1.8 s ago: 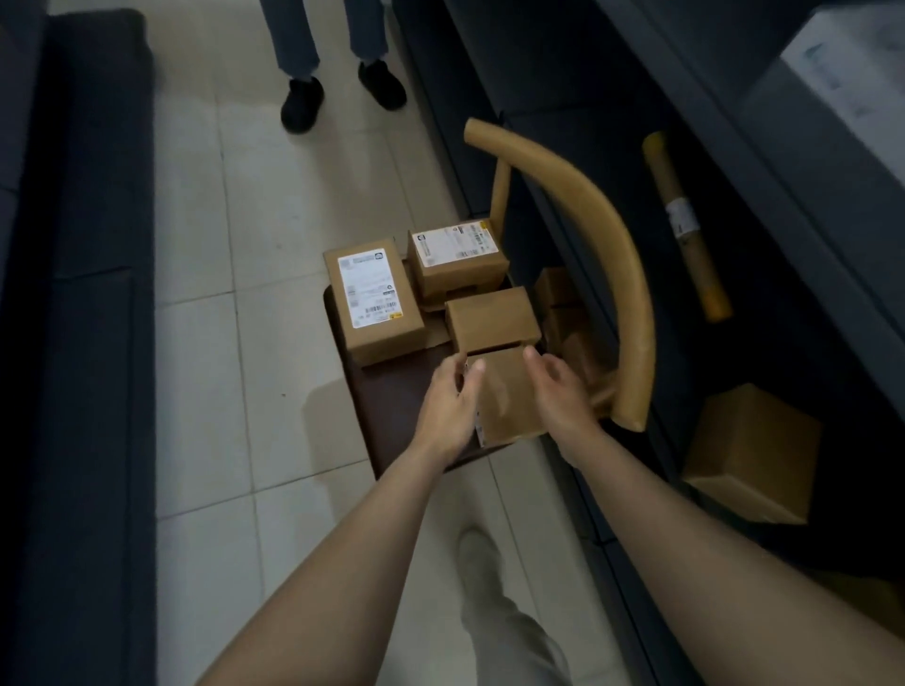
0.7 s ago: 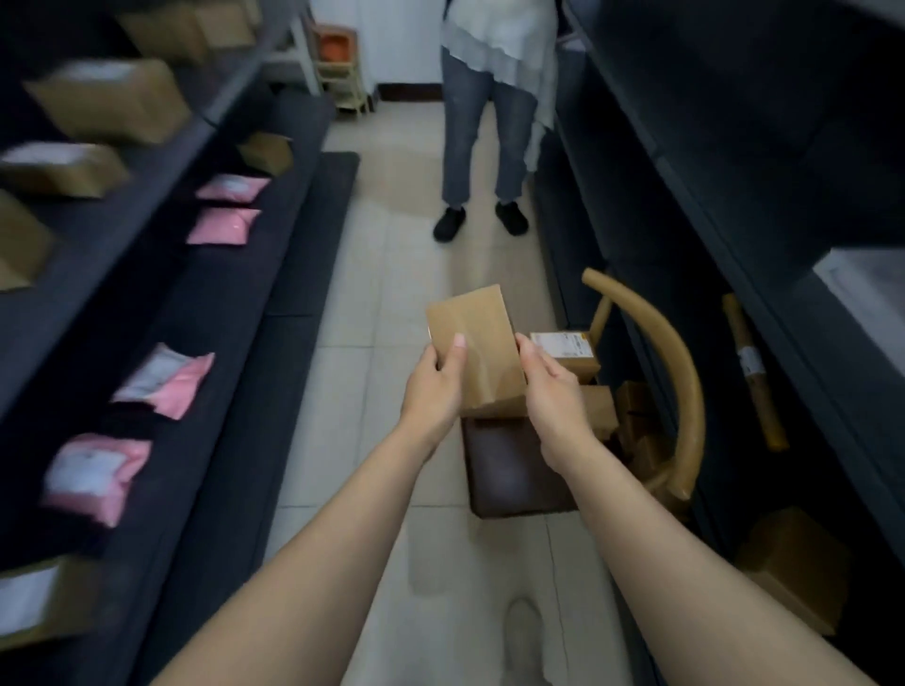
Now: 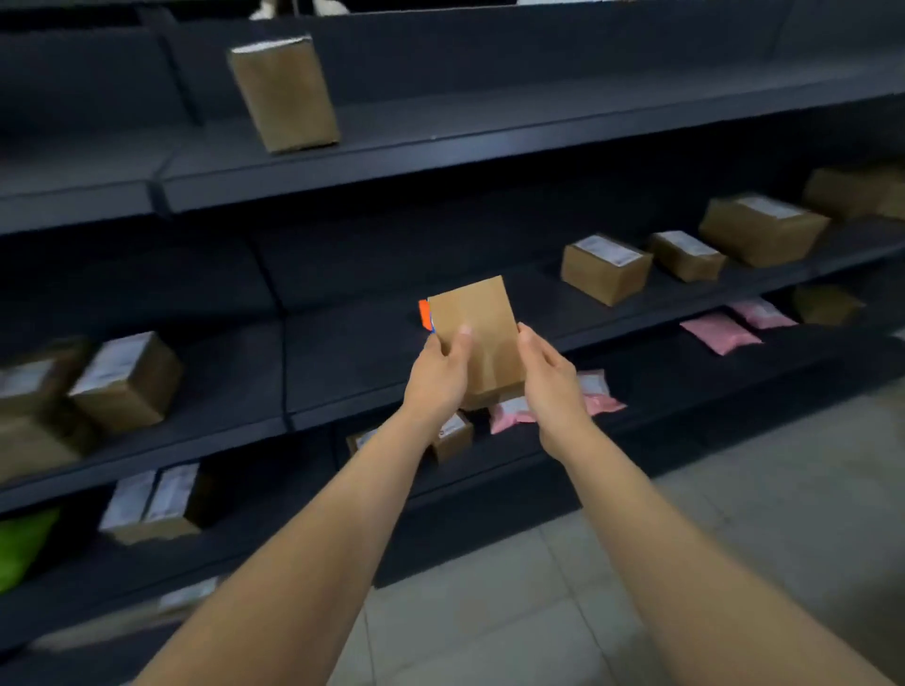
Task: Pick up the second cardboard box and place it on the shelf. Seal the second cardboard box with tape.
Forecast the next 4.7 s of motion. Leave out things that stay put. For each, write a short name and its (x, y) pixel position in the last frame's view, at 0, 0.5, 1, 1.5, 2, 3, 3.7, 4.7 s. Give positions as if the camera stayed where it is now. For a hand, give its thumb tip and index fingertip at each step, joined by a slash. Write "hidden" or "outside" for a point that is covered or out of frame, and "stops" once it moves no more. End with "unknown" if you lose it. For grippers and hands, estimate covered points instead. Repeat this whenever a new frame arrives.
small cardboard box with white shipping label: (478, 339) (357, 342) (359, 350) (361, 343) (362, 329) (354, 328) (366, 332) (377, 339)
orange and blue tape dispenser: (426, 314) (426, 314) (426, 314) (426, 314) (426, 314) (426, 314) (426, 314) (449, 301)
left hand: (465, 320)/(456, 334) (337, 320)/(338, 339) (354, 334)/(344, 342) (357, 338)/(335, 341) (367, 325)/(341, 314) (338, 301)/(333, 303) (334, 306)/(339, 321) (357, 330)/(344, 336)
right hand: (525, 327)/(513, 324) (389, 312)/(383, 326) (380, 318)/(390, 338) (387, 328)/(384, 338) (380, 305)/(374, 323) (376, 305)/(380, 313) (381, 312)/(399, 325) (442, 313)/(467, 301)

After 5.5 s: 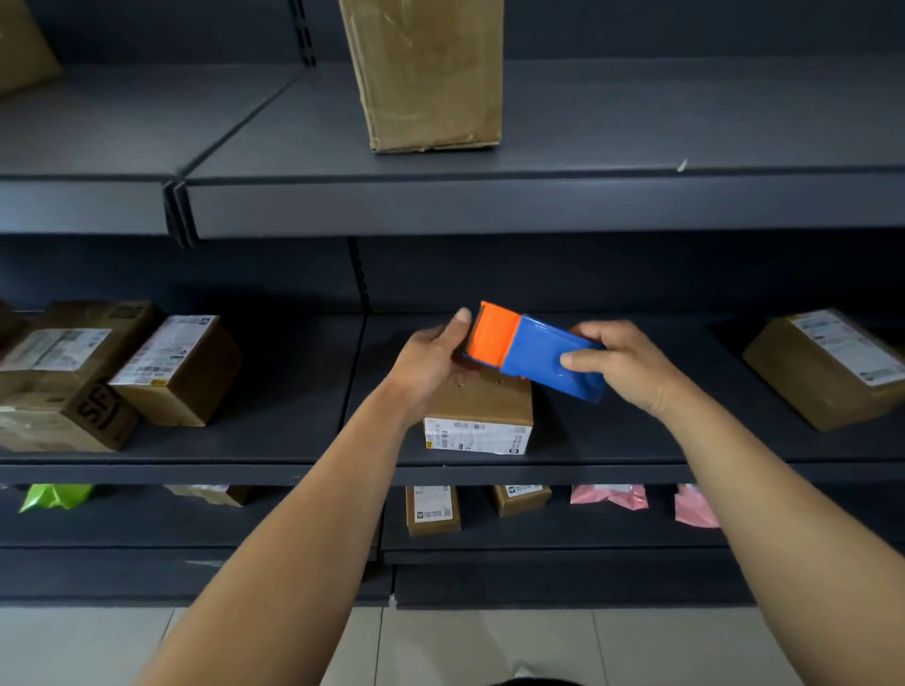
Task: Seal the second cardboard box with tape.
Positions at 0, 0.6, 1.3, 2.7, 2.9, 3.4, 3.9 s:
orange and blue tape dispenser: (537, 352) (532, 363) (552, 362) (652, 365) (651, 355) (615, 373) (602, 370)
left hand: (467, 312)/(483, 336) (459, 338)/(474, 354) (470, 345)/(481, 362) (395, 364)/(401, 380) (398, 365)/(405, 379) (415, 384)/(415, 409) (410, 388)/(419, 392)
right hand: (562, 361)/(568, 365) (532, 334)/(553, 359) (535, 329)/(553, 355) (660, 369)/(663, 387) (647, 361)/(656, 375) (587, 385)/(616, 387) (571, 383)/(597, 382)

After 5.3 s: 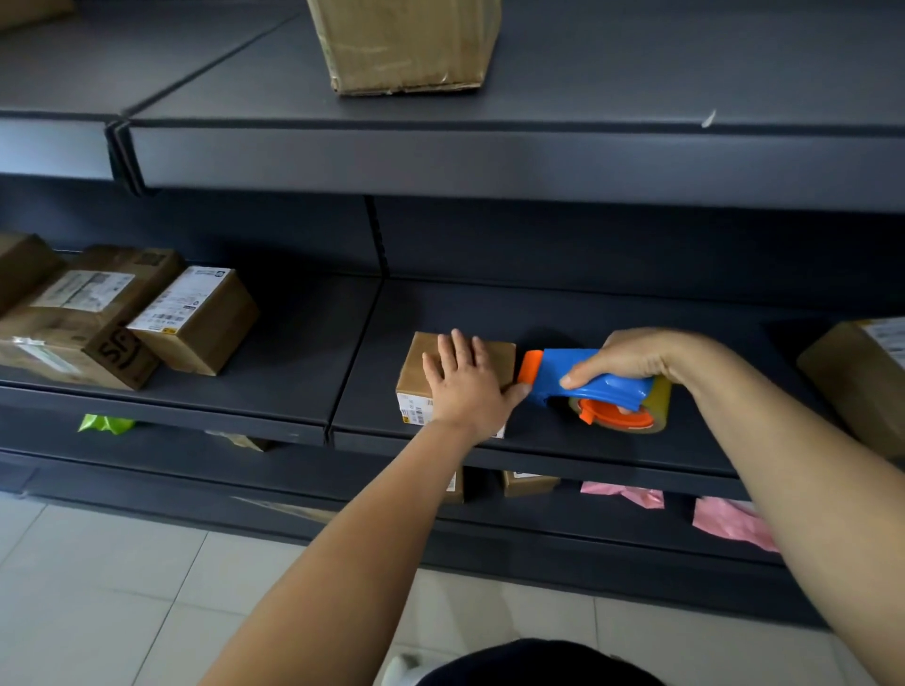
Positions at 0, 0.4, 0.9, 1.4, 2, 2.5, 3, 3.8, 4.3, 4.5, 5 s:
small cardboard box with white shipping label: (452, 379) (461, 374) (429, 383) (433, 372) (447, 370) (468, 404) (480, 396) (492, 397) (485, 395) (479, 390) (473, 389)
orange and blue tape dispenser: (595, 388) (574, 353) (508, 335) (544, 390) (541, 362) (525, 364) (643, 400) (620, 420) (620, 428) (623, 434) (610, 454)
left hand: (524, 378)/(470, 332) (462, 333)/(467, 337) (424, 303)/(424, 328) (430, 301)/(426, 320) (452, 310)/(435, 331) (430, 342)/(438, 367) (436, 340)/(438, 361) (498, 355)/(440, 342) (531, 399)/(444, 336) (519, 393)/(441, 335) (526, 402)/(439, 339)
right hand: (559, 383)/(591, 400) (548, 343)/(577, 361) (483, 316)/(509, 339) (519, 386)/(545, 404) (508, 355)/(545, 377) (491, 351)/(524, 366) (617, 405)/(667, 420) (588, 412)/(622, 431) (587, 415)/(620, 436) (606, 426)/(631, 449) (576, 443)/(604, 464)

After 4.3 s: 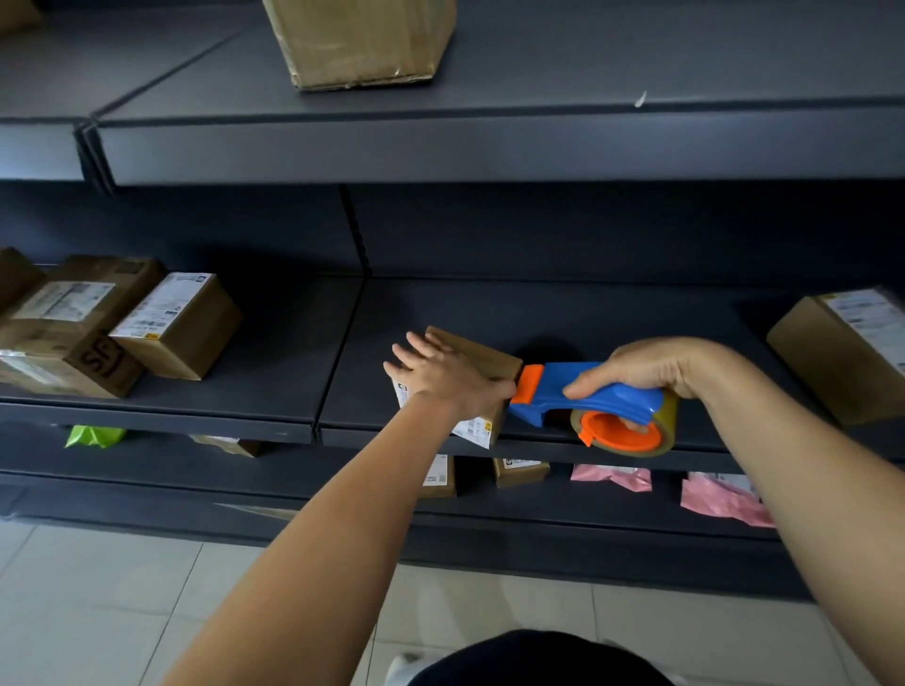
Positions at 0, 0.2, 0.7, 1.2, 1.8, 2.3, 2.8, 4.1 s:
small cardboard box with white shipping label: (468, 385) (462, 380) (456, 380) (418, 367) (412, 366) (410, 368) (436, 409) (463, 399)
orange and blue tape dispenser: (595, 406) (599, 412) (587, 433) (539, 361) (566, 394) (515, 379) (504, 367) (579, 375)
left hand: (511, 385)/(425, 329) (500, 380)/(422, 328) (506, 388)/(421, 332) (414, 324)/(421, 347) (414, 301)/(397, 326) (408, 302)/(393, 329) (416, 343)/(409, 326) (477, 368)/(427, 327)
right hand: (563, 395)/(596, 415) (580, 405)/(607, 427) (555, 424)/(582, 443) (510, 347)/(545, 366) (538, 394)/(565, 408) (481, 367)/(514, 381) (466, 359)/(503, 367) (542, 372)/(581, 375)

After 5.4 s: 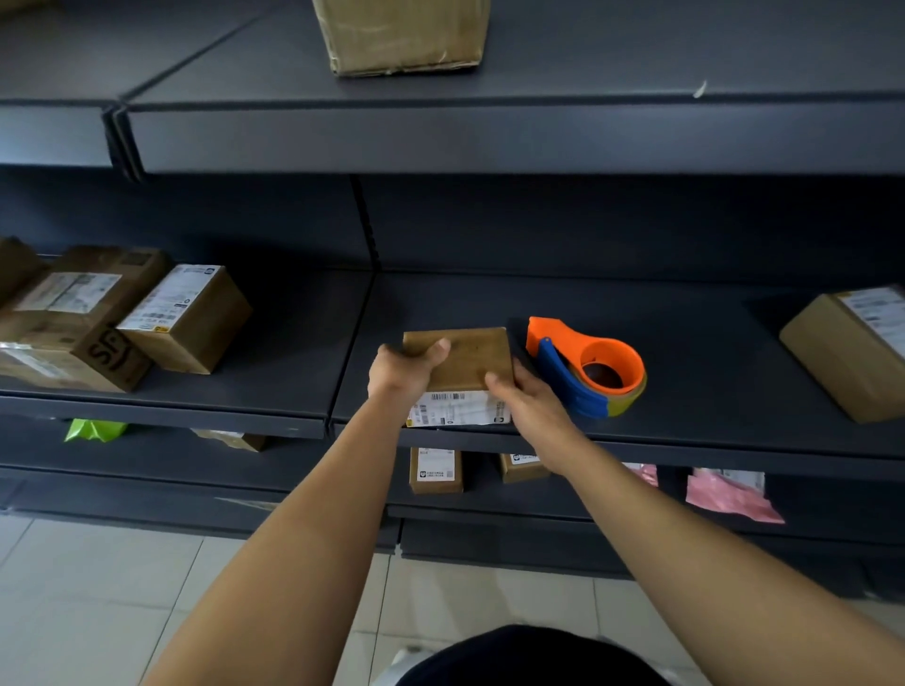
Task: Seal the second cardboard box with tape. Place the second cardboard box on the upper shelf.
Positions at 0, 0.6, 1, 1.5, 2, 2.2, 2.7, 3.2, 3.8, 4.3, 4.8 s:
small cardboard box with white shipping label: (458, 376) (456, 355) (459, 362) (445, 352) (403, 401) (393, 466) hidden outside outside stops
left hand: (447, 337)/(411, 356) (413, 325)/(413, 334) (426, 335)/(429, 336) (408, 317)/(413, 327) (353, 396)/(357, 347) (335, 522)/(350, 370) unknown
right hand: (485, 372)/(493, 358) (495, 314)/(495, 350) (495, 334)/(476, 362) (491, 324)/(456, 348) (458, 404)/(411, 374) (457, 531)/(395, 437) unknown

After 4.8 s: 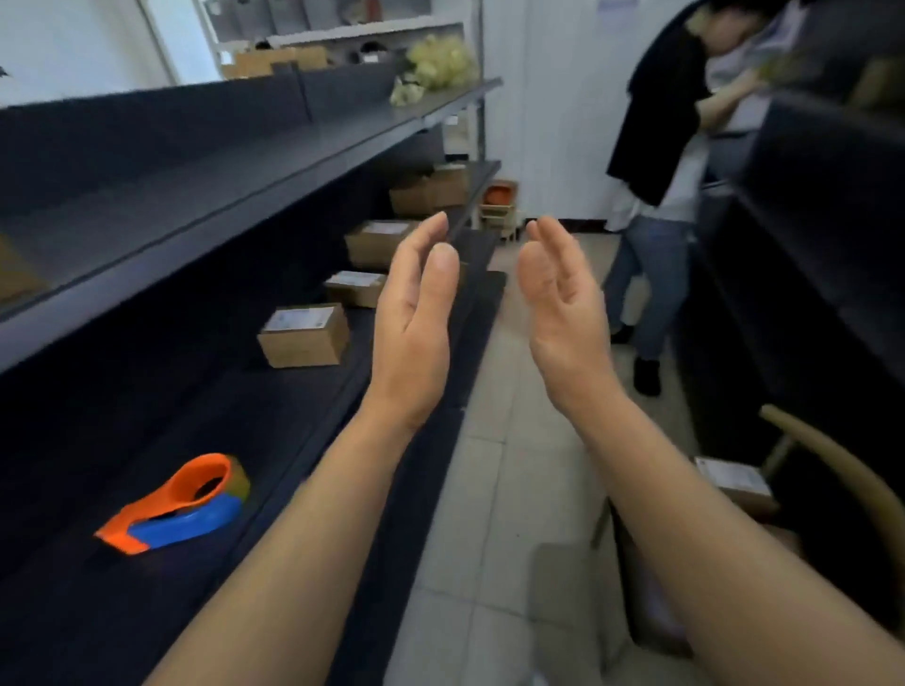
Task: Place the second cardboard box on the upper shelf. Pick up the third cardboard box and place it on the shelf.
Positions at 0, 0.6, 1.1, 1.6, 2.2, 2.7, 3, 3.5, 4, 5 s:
small plain cardboard box: hidden (781, 557) (781, 557) (771, 546) (802, 524) (827, 388) (705, 341) (352, 414) (79, 586) (103, 634)
left hand: (444, 245)/(450, 219) (876, 394)/(865, 376) (829, 464)/(819, 462) (754, 524)/(732, 528) (776, 499)/(769, 517) (776, 367)/(760, 384) (659, 322)/(639, 339) (302, 412)/(295, 431) outside (28, 666)/outside
right hand: (520, 248)/(536, 215) outside (886, 480)/(897, 488) (808, 531)/(830, 560) (835, 515)/(846, 534) (863, 376)/(858, 386) (738, 321)/(728, 328) (384, 373)/(391, 372) (119, 516)/(140, 507) (97, 559)/(130, 560)

